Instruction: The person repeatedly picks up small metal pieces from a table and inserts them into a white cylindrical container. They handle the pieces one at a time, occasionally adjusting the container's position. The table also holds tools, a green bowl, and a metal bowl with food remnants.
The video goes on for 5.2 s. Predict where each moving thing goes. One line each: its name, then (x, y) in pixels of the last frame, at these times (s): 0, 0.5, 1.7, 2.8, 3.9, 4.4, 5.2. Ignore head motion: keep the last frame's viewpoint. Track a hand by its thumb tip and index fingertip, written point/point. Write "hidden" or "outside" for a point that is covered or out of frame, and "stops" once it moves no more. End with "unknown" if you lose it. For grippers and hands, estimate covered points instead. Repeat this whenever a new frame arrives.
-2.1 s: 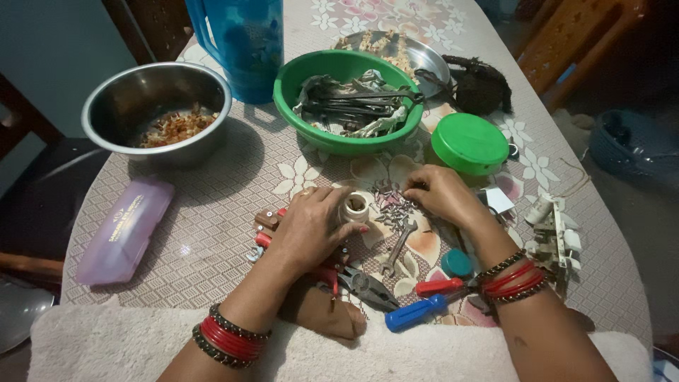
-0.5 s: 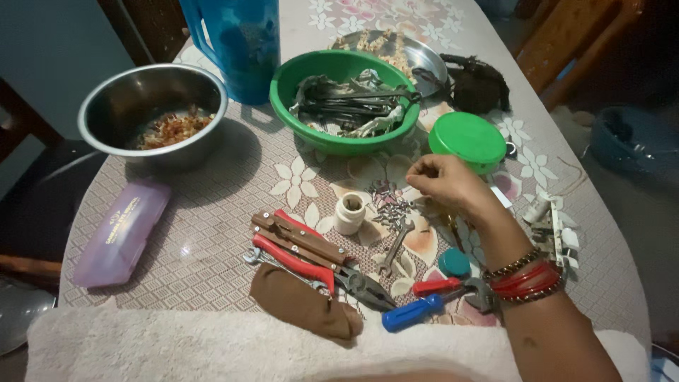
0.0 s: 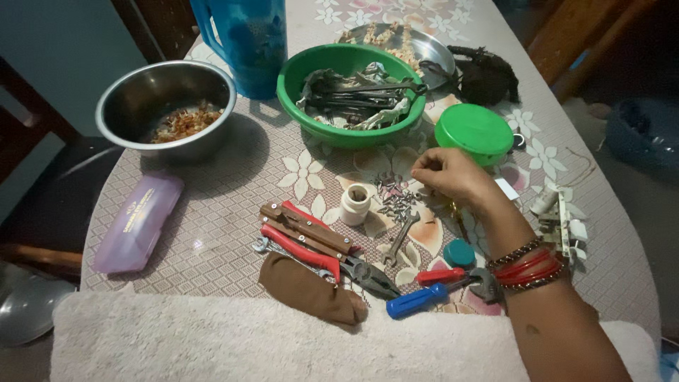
right hand: (413, 172)/(414, 175) (404, 186)/(404, 185) (403, 194)/(405, 188) (394, 192)/(395, 189) (402, 221)/(399, 213) (400, 216)/(403, 212) (383, 185)/(385, 179)

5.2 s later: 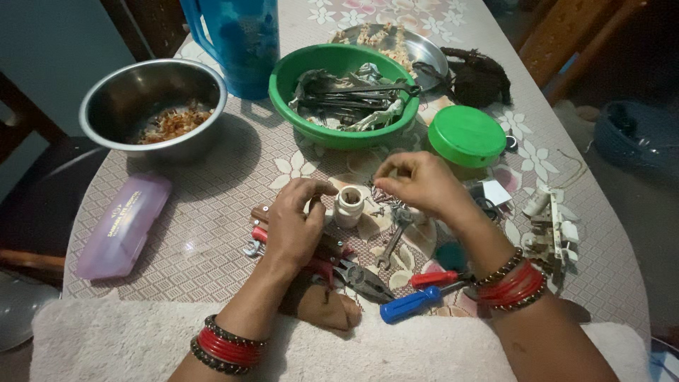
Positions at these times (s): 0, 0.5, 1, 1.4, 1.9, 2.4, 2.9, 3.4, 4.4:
right hand: (378, 187)/(380, 180) (384, 218)/(383, 206) (364, 186)/(368, 175) (385, 179)/(387, 174) (383, 204)/(379, 194) (384, 175)/(382, 167) (376, 186)/(371, 176) (389, 194)/(392, 187) (380, 164)/(379, 158)

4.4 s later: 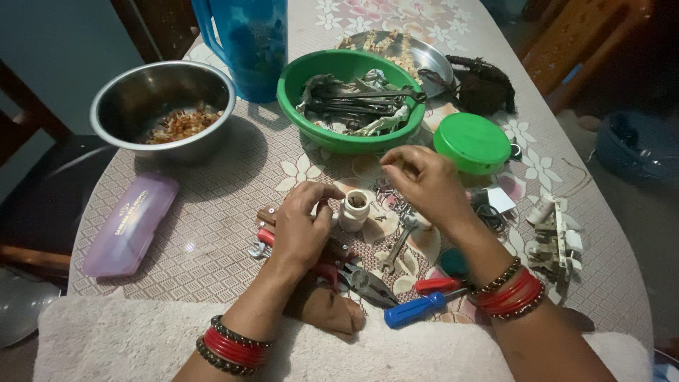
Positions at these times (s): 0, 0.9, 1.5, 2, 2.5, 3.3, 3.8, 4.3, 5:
right hand: (386, 168)/(385, 163) (401, 196)/(394, 191) (400, 232)/(402, 224) (415, 198)/(418, 193) (419, 196)/(414, 191) (396, 208)/(402, 206) (407, 198)/(409, 194) (405, 193)/(404, 190) (393, 200)/(397, 196)

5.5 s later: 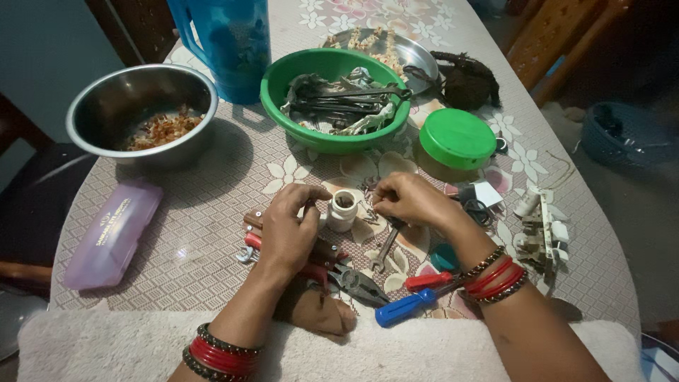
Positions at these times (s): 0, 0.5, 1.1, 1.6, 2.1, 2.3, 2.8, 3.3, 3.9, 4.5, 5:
pinch of small metal screws: hidden (371, 191) (347, 194) (373, 184) hidden hidden hidden hidden hidden hidden hidden
right hand: (378, 209)/(377, 203) (374, 192)/(373, 187) (356, 194)/(351, 187) (380, 175)/(366, 159) (379, 200)/(377, 197) (381, 222)/(371, 208) (379, 207)/(379, 202) (379, 206)/(378, 199) (377, 195)/(378, 190) (351, 197)/(350, 194) (345, 195)/(342, 190)

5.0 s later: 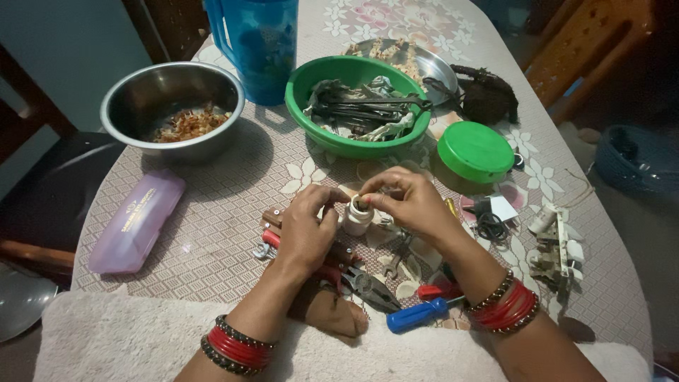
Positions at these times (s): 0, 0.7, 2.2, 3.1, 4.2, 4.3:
right hand: (366, 196)/(363, 191) (389, 232)/(393, 225) (376, 196)/(377, 190) (371, 202)/(366, 192) (403, 202)/(404, 194) (400, 203)/(401, 197)

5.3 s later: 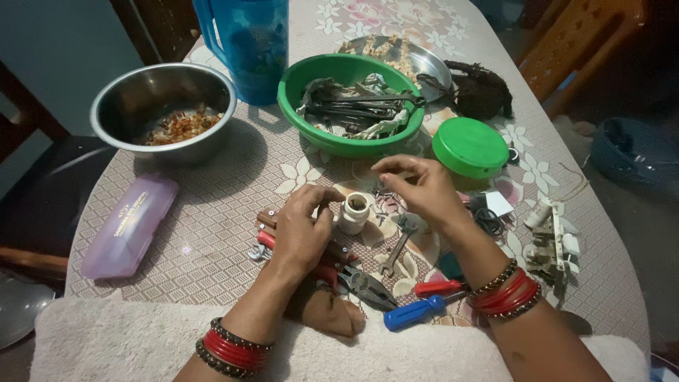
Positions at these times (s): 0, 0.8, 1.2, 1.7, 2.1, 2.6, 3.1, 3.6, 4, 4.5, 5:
right hand: (382, 178)/(377, 167) (392, 176)/(393, 172) (413, 196)/(415, 190) (408, 198)/(411, 191) (417, 198)/(418, 192) (412, 205)/(415, 197) (405, 207)/(406, 198) (408, 194)/(409, 194) (403, 191)/(404, 195) (424, 177)/(423, 180) (429, 201)/(431, 199)

